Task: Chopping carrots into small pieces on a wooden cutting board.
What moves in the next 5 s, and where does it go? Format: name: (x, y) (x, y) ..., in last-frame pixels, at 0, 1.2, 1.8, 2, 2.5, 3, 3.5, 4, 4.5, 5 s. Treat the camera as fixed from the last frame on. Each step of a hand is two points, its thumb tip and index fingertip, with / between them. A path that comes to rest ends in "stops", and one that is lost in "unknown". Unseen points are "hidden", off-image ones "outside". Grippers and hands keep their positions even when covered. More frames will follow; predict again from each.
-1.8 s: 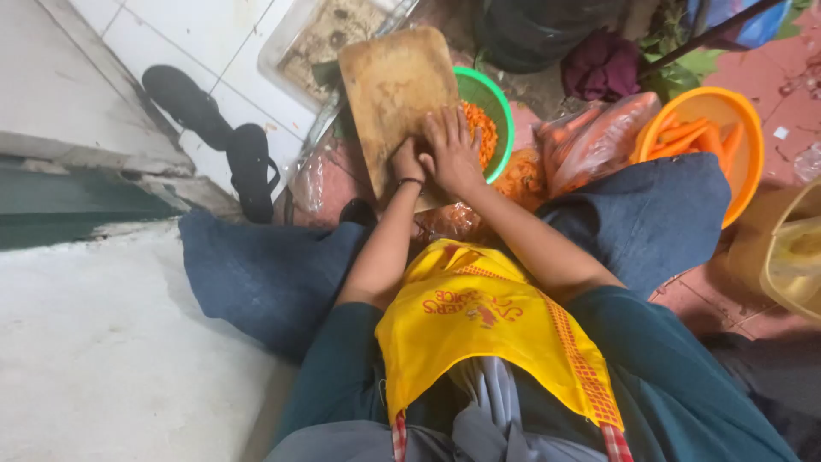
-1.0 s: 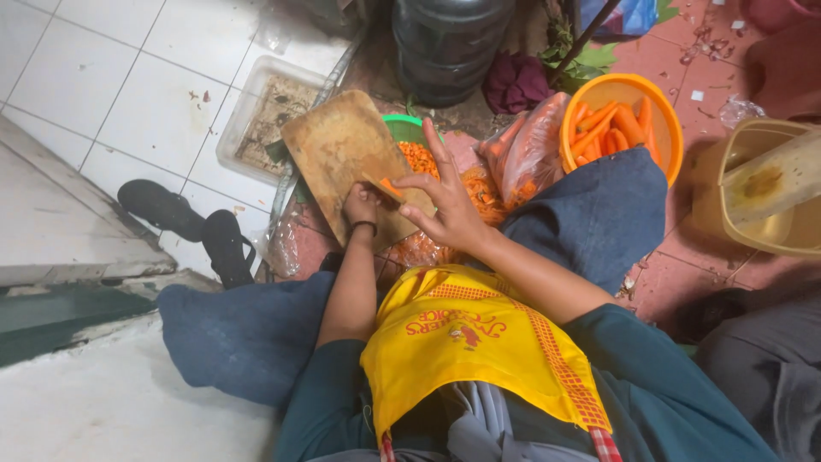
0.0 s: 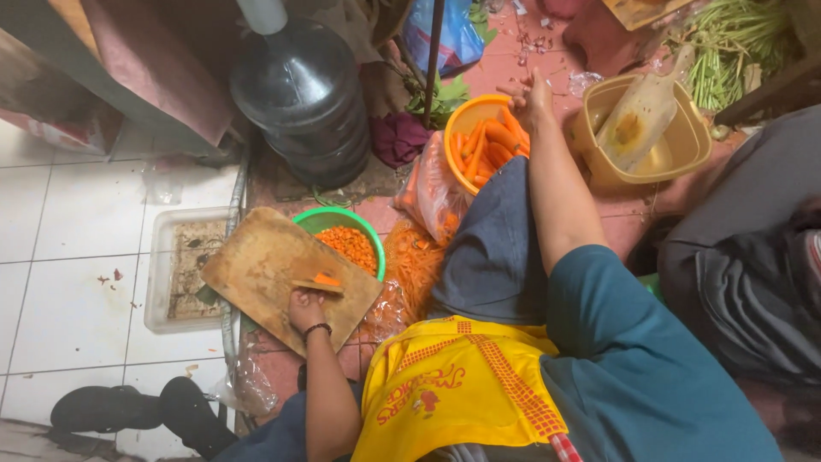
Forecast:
wooden-handled crinkle cutter: (317, 286) (321, 290) (320, 287) (324, 289) (307, 279) (316, 260) (316, 265) (308, 269) (314, 267) (315, 275)
bunch of carrot sticks: (327, 280) (327, 280) (327, 280) (327, 280) (327, 280) (321, 280) (322, 279) (323, 276) (323, 279) (329, 261)
left hand: (313, 289)/(309, 284) (317, 295)/(314, 289) (316, 293)/(312, 287) (318, 286)/(313, 281) (319, 283)/(311, 279) (331, 277)/(308, 282) (328, 284)/(319, 277) stops
right hand: (539, 65)/(524, 76) (558, 60)/(526, 86) (542, 49)/(512, 75) (464, 85)/(464, 78) (309, 301)/(298, 271) (333, 267)/(328, 253) (332, 266)/(327, 259) (323, 270)/(316, 263) (328, 271)/(325, 262) (332, 276)/(326, 269)

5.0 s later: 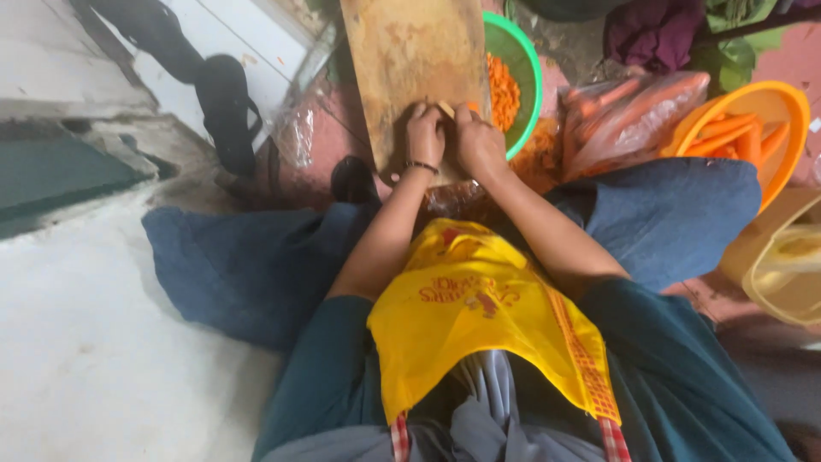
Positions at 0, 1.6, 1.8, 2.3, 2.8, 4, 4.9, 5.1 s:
wooden cutting board: (416, 77) (391, 63) (374, 71) (402, 74) (435, 83) (464, 106) stops
wooden-handled crinkle cutter: (448, 110) (520, 88) (507, 73) (485, 84) hidden (567, 133) (492, 124) (481, 127)
peeled carrot: hidden hidden hidden hidden hidden (561, 99) (473, 147) (469, 149)
left hand: (439, 125)/(443, 115) (353, 83)/(313, 81) (336, 91)/(318, 87) (362, 91)/(352, 80) (400, 99)/(382, 78) (486, 164)/(500, 106) (468, 153)/(477, 136) (466, 154)/(476, 137)
right hand: (462, 129)/(463, 117) (522, 108)/(528, 104) (514, 95)/(516, 87) (491, 103)/(491, 99) (730, 98)/(721, 111) (577, 141)/(586, 131) (503, 149)/(507, 136) (495, 155)/(496, 136)

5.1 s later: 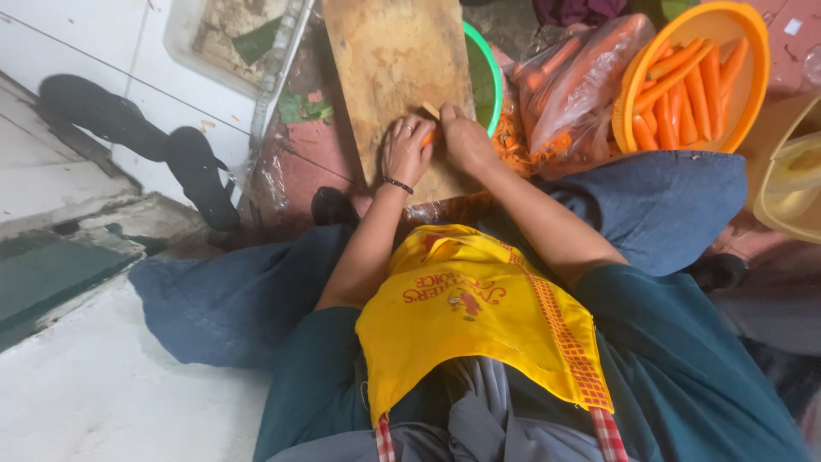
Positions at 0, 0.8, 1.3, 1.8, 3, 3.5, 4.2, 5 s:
wooden-handled crinkle cutter: (434, 113) (466, 91) (416, 117) (425, 105) (419, 108) (421, 112) (432, 109) (421, 116)
peeled carrot: (428, 137) (423, 117) (426, 123) (418, 130) (421, 119) (425, 122) (425, 124) (420, 131)
left hand: (428, 143)/(432, 124) (409, 137)/(406, 117) (414, 142)/(412, 124) (423, 141)/(411, 120) (422, 120)/(414, 116) (421, 126)/(415, 113) (423, 127)/(419, 113) (421, 128)/(415, 124)
right hand: (455, 137)/(451, 118) (474, 109)/(481, 102) (435, 137)/(432, 119) (438, 122)/(443, 112) (434, 134)/(425, 95) (439, 136)/(428, 99) (445, 131)/(435, 97) (429, 129)/(438, 120)

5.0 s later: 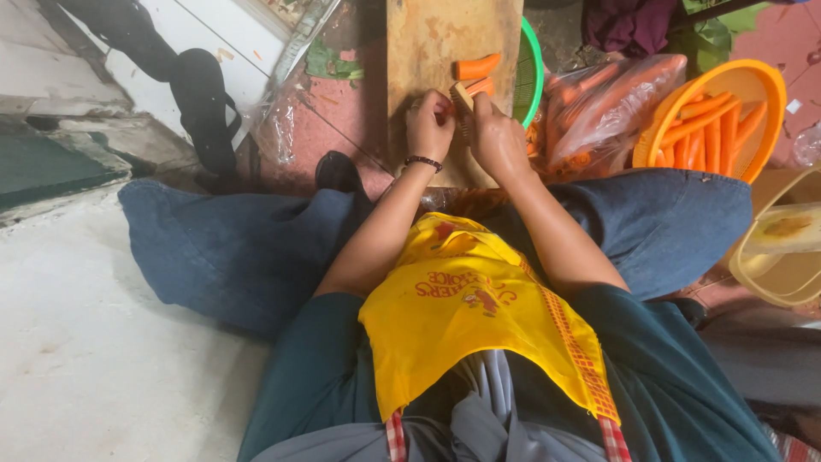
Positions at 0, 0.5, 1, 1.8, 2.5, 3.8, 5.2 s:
wooden-handled crinkle cutter: (463, 101) (458, 102) (456, 93) (465, 102) (464, 103) (468, 85) (462, 105)
right hand: (468, 118)/(481, 111) (473, 123)/(474, 102) (463, 125)/(464, 82) (462, 129)/(458, 96) (461, 128)/(462, 100) (474, 108)/(481, 86) (462, 124)/(475, 114)

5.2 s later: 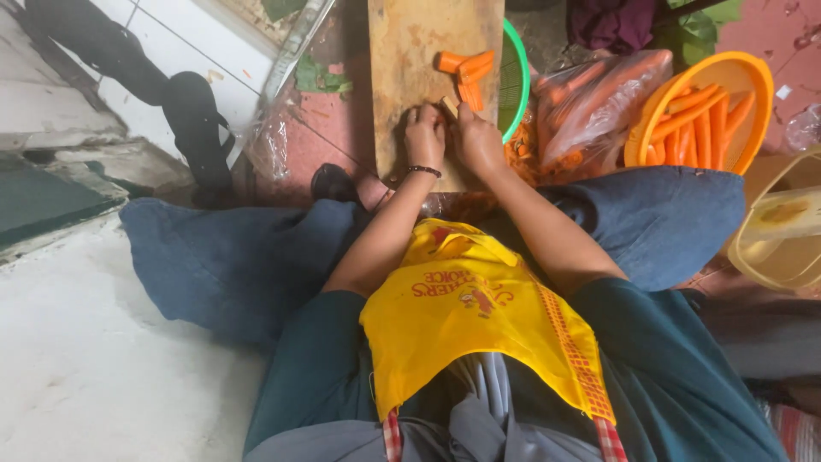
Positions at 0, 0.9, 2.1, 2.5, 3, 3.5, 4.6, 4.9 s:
wooden-handled crinkle cutter: (452, 109) (463, 101) (452, 107) (448, 104) (448, 101) (501, 90) (447, 81) (446, 91)
peeled carrot: (448, 122) (453, 124) (445, 124) (442, 119) (438, 112) (457, 116) (440, 110) (440, 107)
left hand: (439, 123)/(435, 114) (442, 131)/(453, 110) (439, 125)/(448, 110) (439, 114)/(440, 106) (435, 114)/(435, 110) (455, 84)/(446, 53) (432, 107)/(433, 94) (435, 103)/(434, 92)
right hand: (452, 127)/(465, 117) (468, 114)/(474, 107) (461, 120)/(464, 112) (460, 117)/(462, 107) (451, 114)/(461, 109) (506, 102)/(515, 88) (454, 96)/(459, 86) (451, 103)/(457, 83)

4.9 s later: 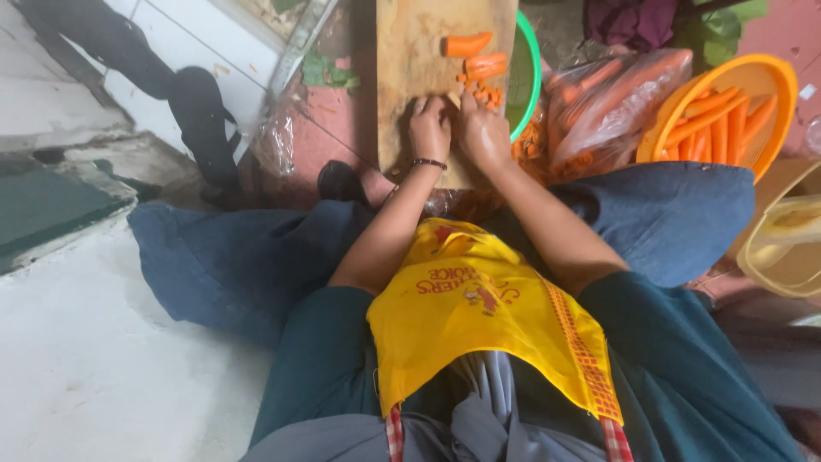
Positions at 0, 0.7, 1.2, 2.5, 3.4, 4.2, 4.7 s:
wooden-handled crinkle cutter: (455, 101) (453, 96) (483, 100) (461, 101) (447, 96) (501, 106) (436, 103)
peeled carrot: (449, 115) (450, 114) (445, 121) (449, 126) (478, 102) stops
stack of carrot slices: (485, 67) (485, 67) (485, 67) (485, 67) (485, 67) (482, 55) (389, 53)
left hand: (444, 112)/(443, 102) (440, 115)/(442, 109) (438, 125)/(447, 111) (443, 126)/(448, 116) (432, 112)/(437, 105) (470, 66)/(487, 47) (380, 46)/(372, 30)
right hand: (460, 114)/(467, 94) (455, 112)/(466, 102) (487, 112)/(496, 95) (462, 118)/(471, 95) (450, 113)/(462, 101) (494, 125)/(512, 110) (427, 115)/(435, 108)

